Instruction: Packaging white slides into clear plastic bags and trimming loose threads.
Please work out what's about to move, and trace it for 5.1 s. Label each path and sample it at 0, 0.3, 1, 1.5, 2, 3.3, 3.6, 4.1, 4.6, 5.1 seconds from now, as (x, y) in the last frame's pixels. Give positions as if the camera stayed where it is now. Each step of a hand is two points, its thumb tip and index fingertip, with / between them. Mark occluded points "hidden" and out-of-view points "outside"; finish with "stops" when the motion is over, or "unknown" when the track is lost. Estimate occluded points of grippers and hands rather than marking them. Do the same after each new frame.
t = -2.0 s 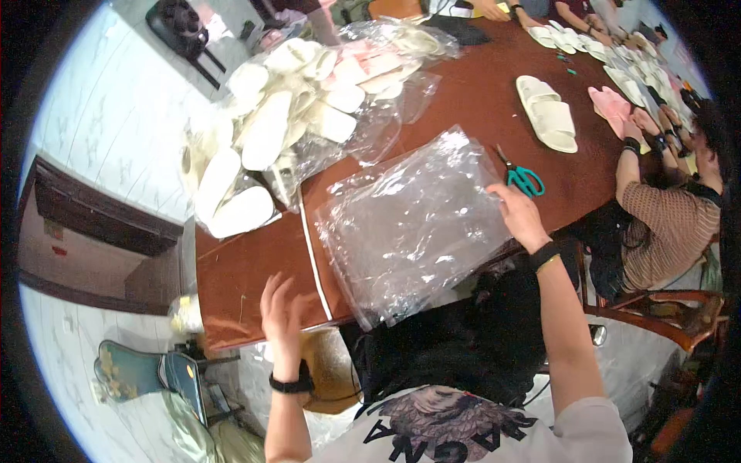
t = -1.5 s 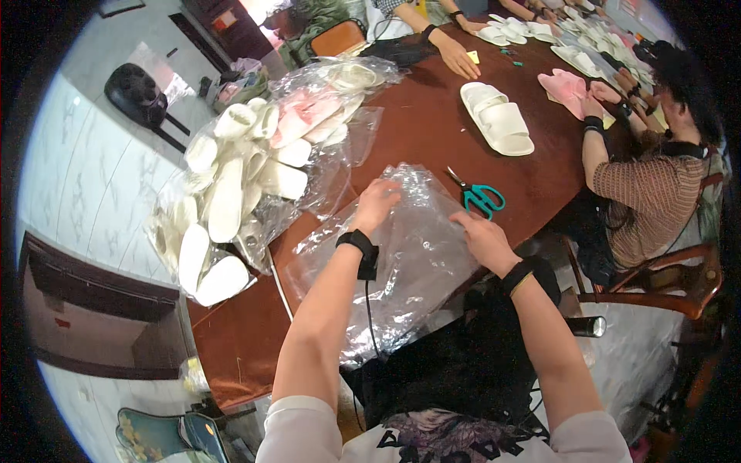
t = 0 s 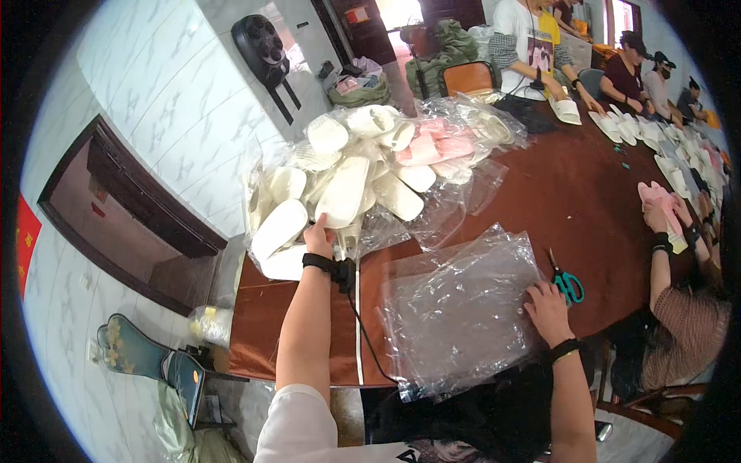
white slide sandal: hidden (374, 214) (472, 302) (472, 302) (472, 302) (469, 290) (462, 292) (478, 288) (449, 288) (313, 272)
white slide sandal: (343, 191) (357, 227) (474, 342) (474, 342) (474, 342) (477, 339) (477, 342) (479, 336) (463, 342) (297, 336)
clear plastic bag: (342, 197) (374, 218) (468, 313) (466, 313) (466, 314) (468, 305) stops
left hand: (324, 211)/(325, 216) (305, 206)/(308, 194) (404, 317)/(405, 310) (403, 324)/(402, 321) (400, 345)/(403, 342) (424, 313)/(423, 308) (408, 308)/(419, 305) (432, 312)/(430, 308) (398, 309)/(400, 311) (250, 332)/(257, 324)
right hand: (528, 308)/(531, 291) (531, 306)/(534, 292) (553, 282)/(556, 280) (539, 294)/(543, 291) (538, 294)/(540, 290) (531, 297)/(530, 291) (533, 298)/(533, 291) (533, 299)/(532, 292) (533, 297)/(533, 292) (545, 294)/(544, 285)

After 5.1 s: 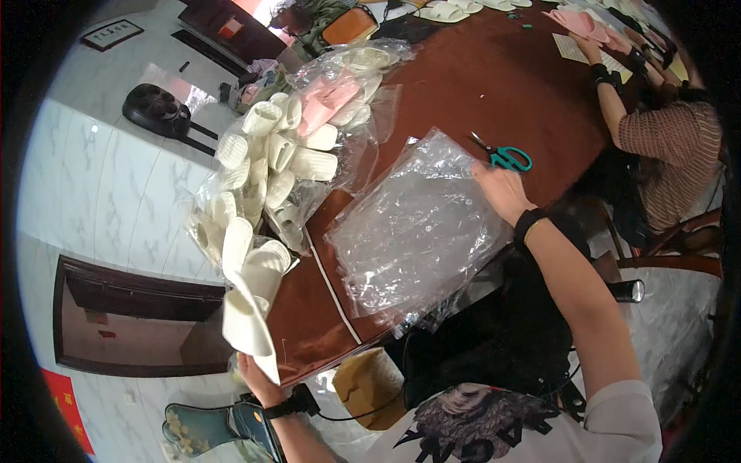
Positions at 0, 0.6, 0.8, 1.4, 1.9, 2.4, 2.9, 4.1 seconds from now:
teal-handled scissors: (504, 156) (504, 156) (495, 158) (496, 159) (517, 135) (437, 241) (484, 176) (503, 150)
white slide sandal: (257, 269) (392, 225) stops
white slide sandal: (250, 324) (408, 259) (408, 259) (408, 259) (408, 259) (408, 259) (408, 259) (395, 286)
left hand: (248, 347)/(251, 337) (358, 277)/(353, 273) (401, 269)/(391, 246) (405, 263)/(406, 244) (385, 260)/(383, 258) (380, 250)/(378, 248) (287, 303)/(288, 301) (384, 261)/(373, 246)
right hand: (489, 180)/(483, 172) (518, 168)/(514, 158) (512, 161)/(509, 145) (509, 175)/(512, 157) (514, 143)/(528, 120) (454, 257)/(435, 225) (488, 181)/(485, 157) (449, 256)/(436, 257)

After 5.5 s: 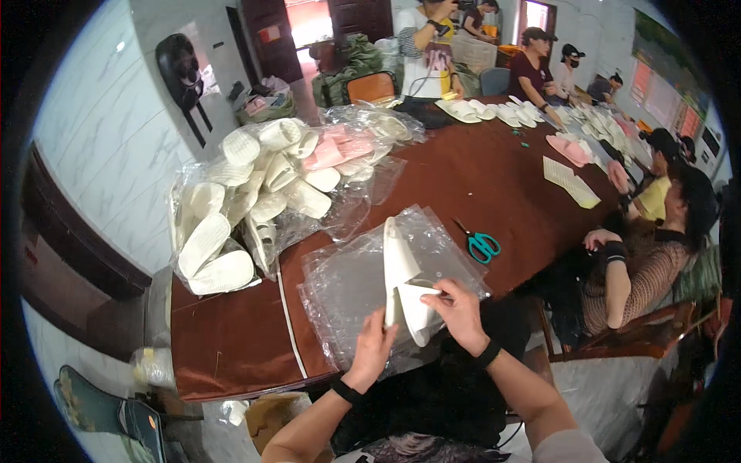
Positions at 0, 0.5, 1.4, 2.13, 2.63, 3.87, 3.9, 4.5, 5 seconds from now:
white slide sandal: (397, 264) (498, 179) (470, 171) stops
white slide sandal: (418, 310) (499, 188) (483, 176) stops
white slide sandal: (222, 273) (222, 273) (206, 292) (266, 319) (258, 328) (390, 269) (390, 269) (401, 264) (397, 257)
white slide sandal: (204, 244) (204, 244) (176, 283) (258, 363) (275, 374) (416, 307) (416, 307) (414, 308) (414, 298)
clear plastic bag: (213, 260) (213, 260) (194, 289) (254, 339) (250, 360) (385, 292) (386, 291) (403, 284) (406, 277)
left hand: (395, 325)/(389, 307) (256, 290)/(257, 285) (183, 306)/(178, 308) (204, 361)/(199, 357) (191, 398)/(187, 395) (363, 332)/(367, 310) (366, 330)/(371, 307) (399, 298)/(396, 273) (389, 291)/(395, 278)
right hand: (424, 299)/(432, 290) (499, 203)/(502, 188) (475, 250)/(472, 254) (319, 358)/(317, 353) (309, 356)/(314, 348) (453, 264)/(456, 265) (452, 264)/(456, 266) (439, 267)/(444, 265) (453, 243)/(456, 243)

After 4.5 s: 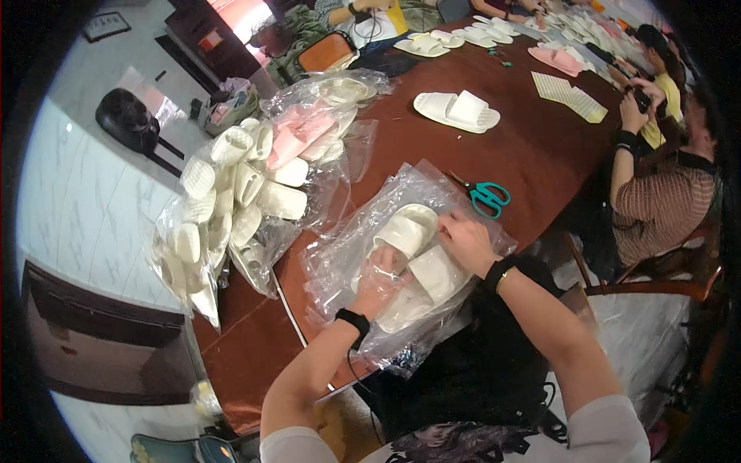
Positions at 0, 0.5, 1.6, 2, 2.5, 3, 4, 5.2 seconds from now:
teal-handled scissors: (483, 194) (483, 194) (483, 194) (481, 194) (478, 193) (487, 182) (405, 313) (492, 180)
white slide sandal: (399, 241) (391, 237) (368, 258) (379, 261) stops
white slide sandal: (426, 286) (422, 278) (409, 289) (415, 294) stops
clear plastic bag: (405, 266) (404, 262) (388, 261) (403, 267) stops
left hand: (408, 279)/(397, 253) (392, 278)/(395, 263) (376, 292)/(376, 276) (378, 311)/(380, 298) (387, 310)/(385, 300) (370, 305)/(367, 300) (362, 305)/(362, 303) (298, 447)/(287, 443)
right hand: (442, 235)/(447, 230) (450, 203)/(454, 202) (451, 202)/(451, 195) (471, 185)/(478, 183) (494, 198)/(490, 186) (484, 184)/(483, 166) (404, 295)/(401, 316) (494, 182)/(494, 175)

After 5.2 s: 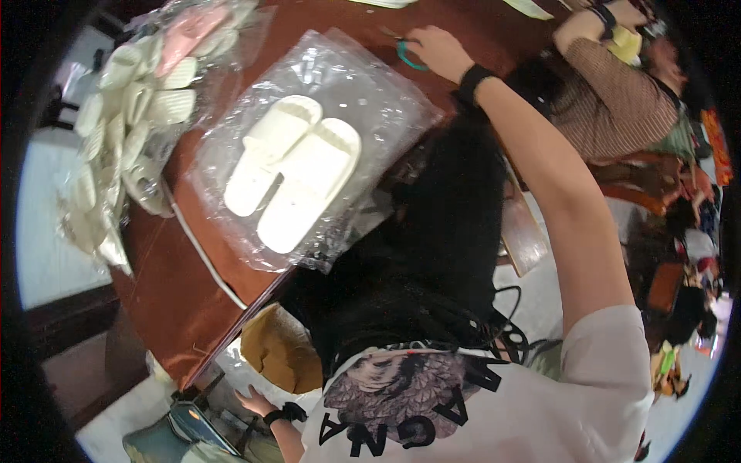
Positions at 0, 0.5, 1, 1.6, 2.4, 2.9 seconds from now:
teal-handled scissors: (405, 50) (430, 43) stops
white slide sandal: (271, 154) (262, 152) (267, 143) (250, 120) outside outside
white slide sandal: (309, 184) (298, 186) (299, 172) (269, 168) outside outside
clear plastic bag: (310, 148) (310, 148) (310, 148) (310, 148) (292, 154) (309, 147)
left hand: (245, 388)/(234, 386) (244, 222)/(243, 214) (251, 193)/(232, 178) (284, 196)/(267, 188) (298, 240)/(266, 212) (176, 218)/(172, 213)
right hand: (408, 51)/(408, 45) (321, 148)/(333, 142) (331, 156)/(349, 149) (312, 158)/(309, 175) (311, 110)/(293, 80) (330, 118)/(325, 91)

